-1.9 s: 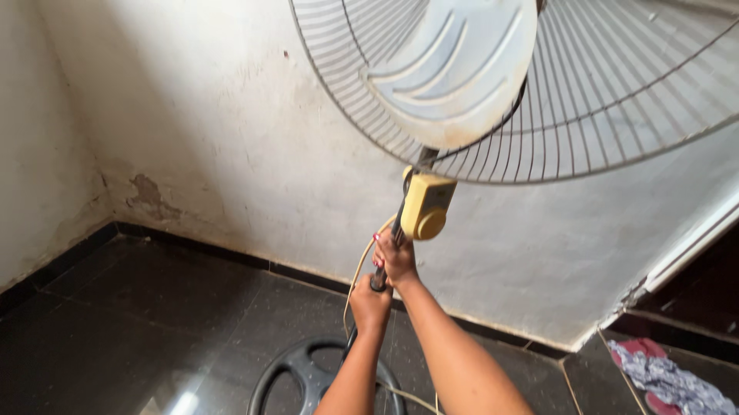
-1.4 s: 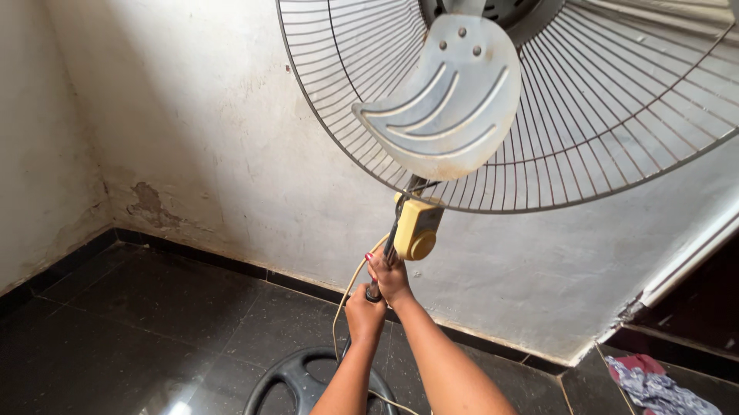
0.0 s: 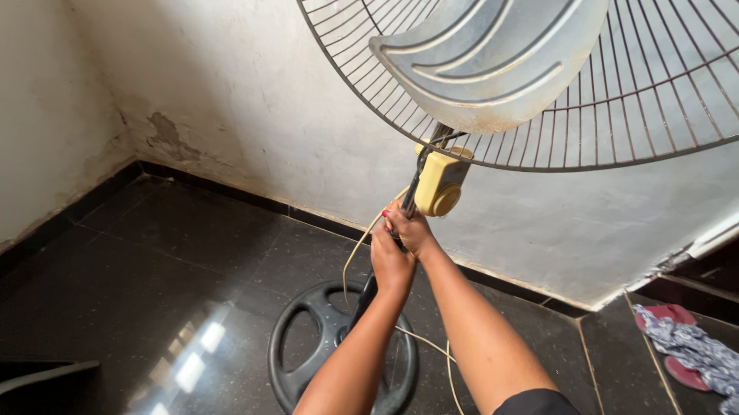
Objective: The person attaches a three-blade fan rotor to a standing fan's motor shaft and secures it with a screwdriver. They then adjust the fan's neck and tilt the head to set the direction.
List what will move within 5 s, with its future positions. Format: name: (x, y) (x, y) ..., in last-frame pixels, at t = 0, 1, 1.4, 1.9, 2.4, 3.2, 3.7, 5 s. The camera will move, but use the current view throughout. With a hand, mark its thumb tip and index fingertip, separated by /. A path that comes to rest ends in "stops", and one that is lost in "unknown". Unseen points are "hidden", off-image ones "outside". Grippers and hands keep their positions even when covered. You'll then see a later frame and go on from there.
standing fan with yellow motor and wire guard: (441, 138) (438, 145) (438, 152) (440, 152) (441, 151) (453, 106) (453, 106) (478, 156)
left hand: (410, 242)/(389, 227) (397, 233)/(386, 228) (407, 258)/(403, 246) (404, 250)/(383, 232) (411, 252)/(400, 231) (372, 315)/(359, 303) (225, 235)/(243, 242) outside
right hand: (386, 212)/(395, 224) (386, 210)/(390, 217) (392, 200)/(397, 207) (393, 202)/(398, 209) (395, 204)/(399, 210) (419, 325)/(411, 328) (572, 181)/(548, 195) outside

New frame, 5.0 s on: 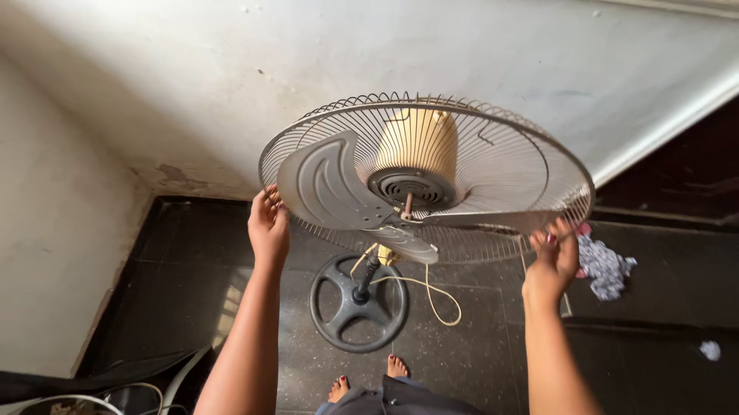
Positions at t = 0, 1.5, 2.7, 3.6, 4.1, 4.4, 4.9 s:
standing fan with yellow motor and wire guard: (411, 194) (390, 227) stops
left hand: (284, 204)/(275, 184) (296, 287)/(283, 278) outside outside outside outside outside
right hand: (547, 234)/(557, 218) (500, 239)/(517, 228) outside outside outside outside outside

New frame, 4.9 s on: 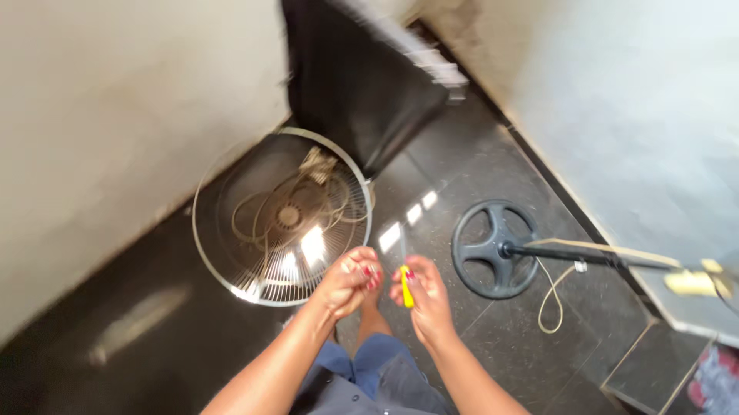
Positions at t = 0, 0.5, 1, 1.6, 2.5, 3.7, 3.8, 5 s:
standing fan with yellow motor and wire guard: (647, 265) (647, 265) (647, 265) (647, 265) (647, 265) (647, 265) (647, 265) outside
yellow-handled screwdriver: (405, 277) outside outside outside outside outside outside outside
small metal screw: (372, 272) (536, 398) outside outside hidden hidden hidden hidden
left hand: (368, 271)/(373, 256) (534, 391)/(545, 368) outside outside outside outside outside outside
right hand: (410, 278)/(406, 268) (543, 414)/(545, 399) outside outside outside outside outside outside

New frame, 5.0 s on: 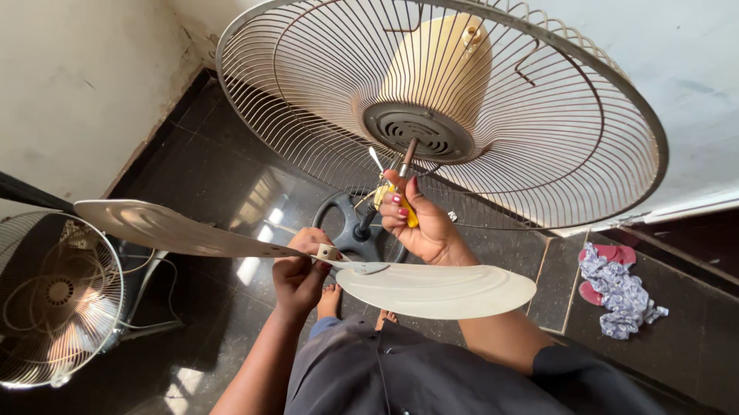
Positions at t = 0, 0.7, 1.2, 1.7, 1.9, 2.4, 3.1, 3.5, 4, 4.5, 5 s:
three-blade metal fan rotor: (329, 256) (333, 228) (342, 225) (366, 214) (388, 195) (391, 182) (392, 185) (395, 184) (392, 180) stops
yellow-handled screwdriver: (395, 194) (386, 180) (393, 180) (425, 219) (466, 270) (463, 284) (454, 290) (453, 294) (452, 295) (446, 295) (476, 289)
left hand: (333, 258)/(334, 255) (343, 238)/(343, 236) (351, 238)/(350, 233) (372, 227)/(371, 222) (391, 210)/(388, 205) (395, 197)/(390, 191) (392, 202)/(387, 196) (396, 202)/(393, 194) (393, 197)/(390, 192) stops
right hand: (416, 179)/(387, 174) (407, 177)/(392, 181) (413, 175)/(399, 178) (426, 219)/(414, 210) (462, 263)/(446, 255) (458, 291)/(445, 284) (446, 290)/(434, 285) (443, 291)/(430, 286) (440, 291)/(429, 286) (435, 290)/(423, 286) (486, 321)/(466, 316)

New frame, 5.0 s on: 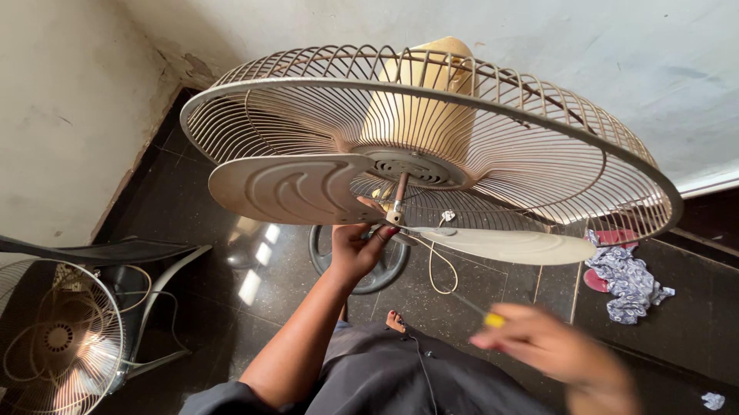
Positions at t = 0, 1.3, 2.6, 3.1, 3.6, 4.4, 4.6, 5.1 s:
yellow-handled screwdriver: (487, 316) (455, 19) (568, 54) (634, 299) (439, 206) (456, 236) (422, 276) (401, 293)
left hand: (394, 228)/(390, 220) (415, 223)/(400, 218) (404, 215)/(393, 218) (408, 215)/(403, 216) (405, 218)/(397, 221) (409, 221)/(403, 213) (408, 221)/(401, 212) (377, 287)/(382, 282)
right hand: (500, 349)/(480, 345) (451, 34)/(440, 32) (566, 49)/(562, 36) (578, 342)/(577, 325) (423, 234)/(414, 215) (415, 257)/(418, 238) (391, 294)/(397, 279) (377, 314)/(378, 295)

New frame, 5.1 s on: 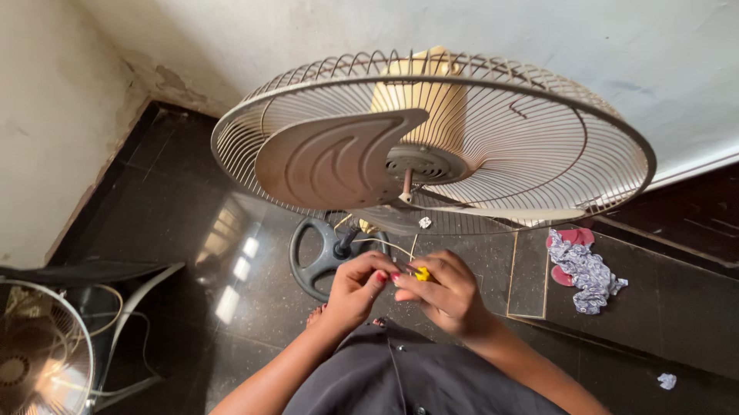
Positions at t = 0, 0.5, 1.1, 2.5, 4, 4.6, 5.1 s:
yellow-handled screwdriver: (420, 273) (459, 286) (455, 285) (472, 279) (478, 273) (487, 248) (483, 245)
small metal screw: (393, 273) (388, 258) (395, 257) (411, 244) (419, 239) (418, 227) (420, 223)
left hand: (390, 275)/(393, 271) (378, 259)/(388, 250) (385, 253)/(393, 245) (401, 243)/(409, 238) (408, 233)/(418, 233) (408, 223)/(421, 222) (411, 224)/(421, 215)
right hand: (397, 296)/(400, 276) (448, 290)/(453, 252) (461, 302)/(461, 279) (475, 294)/(468, 270) (481, 293)/(474, 270) (481, 267)/(478, 250) (485, 263)/(482, 244)

